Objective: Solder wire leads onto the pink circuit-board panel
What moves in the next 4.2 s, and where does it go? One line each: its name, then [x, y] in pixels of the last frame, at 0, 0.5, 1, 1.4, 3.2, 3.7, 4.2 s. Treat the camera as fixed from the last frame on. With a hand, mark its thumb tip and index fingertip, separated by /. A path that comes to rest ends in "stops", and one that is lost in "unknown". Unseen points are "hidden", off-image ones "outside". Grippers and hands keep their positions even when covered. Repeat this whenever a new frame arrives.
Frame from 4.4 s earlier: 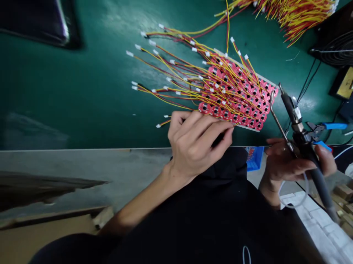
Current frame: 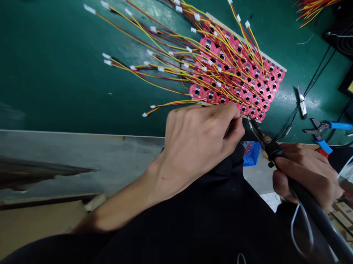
soldering iron with solder feeder: [287, 170] [291, 169] [294, 169] [288, 170] hidden hidden [292, 167]
red and yellow wire lead: [243, 117] [242, 116] [243, 116] [242, 117] hidden [237, 120] [235, 121]

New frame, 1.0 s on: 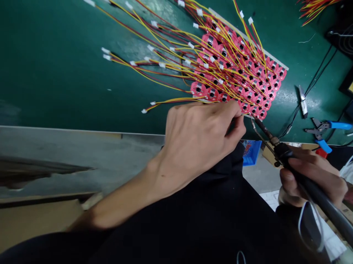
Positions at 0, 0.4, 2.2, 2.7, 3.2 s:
red and yellow wire lead: [244, 114] [243, 115] hidden [237, 119] [236, 119]

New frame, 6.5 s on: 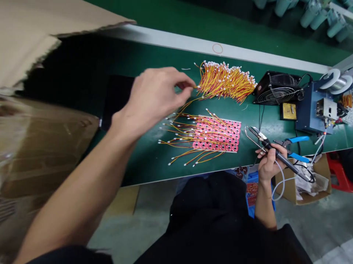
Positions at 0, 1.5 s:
soldering iron with solder feeder: [276, 153] [259, 154]
right hand: [271, 149]/[270, 147] [236, 159]/[251, 146]

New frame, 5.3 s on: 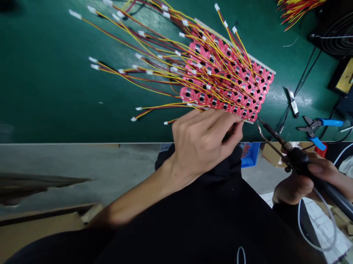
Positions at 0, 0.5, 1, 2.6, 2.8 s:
soldering iron with solder feeder: hidden hidden [294, 166] hidden [320, 144]

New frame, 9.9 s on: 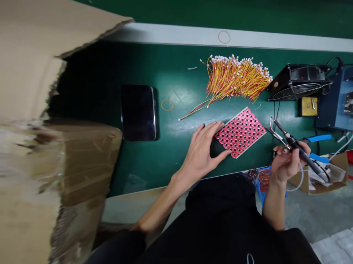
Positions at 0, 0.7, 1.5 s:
soldering iron with solder feeder: [298, 148] [268, 152] [253, 157]
bare pink circuit-board panel: [240, 132] [241, 147] [241, 147]
red and yellow wire lead: hidden [202, 107] [225, 164]
left hand: [230, 149]/[222, 121] [193, 114]/[194, 111] [221, 165]/[225, 166]
right hand: [296, 149]/[298, 146] [258, 150]/[260, 140] [231, 164]/[242, 152]

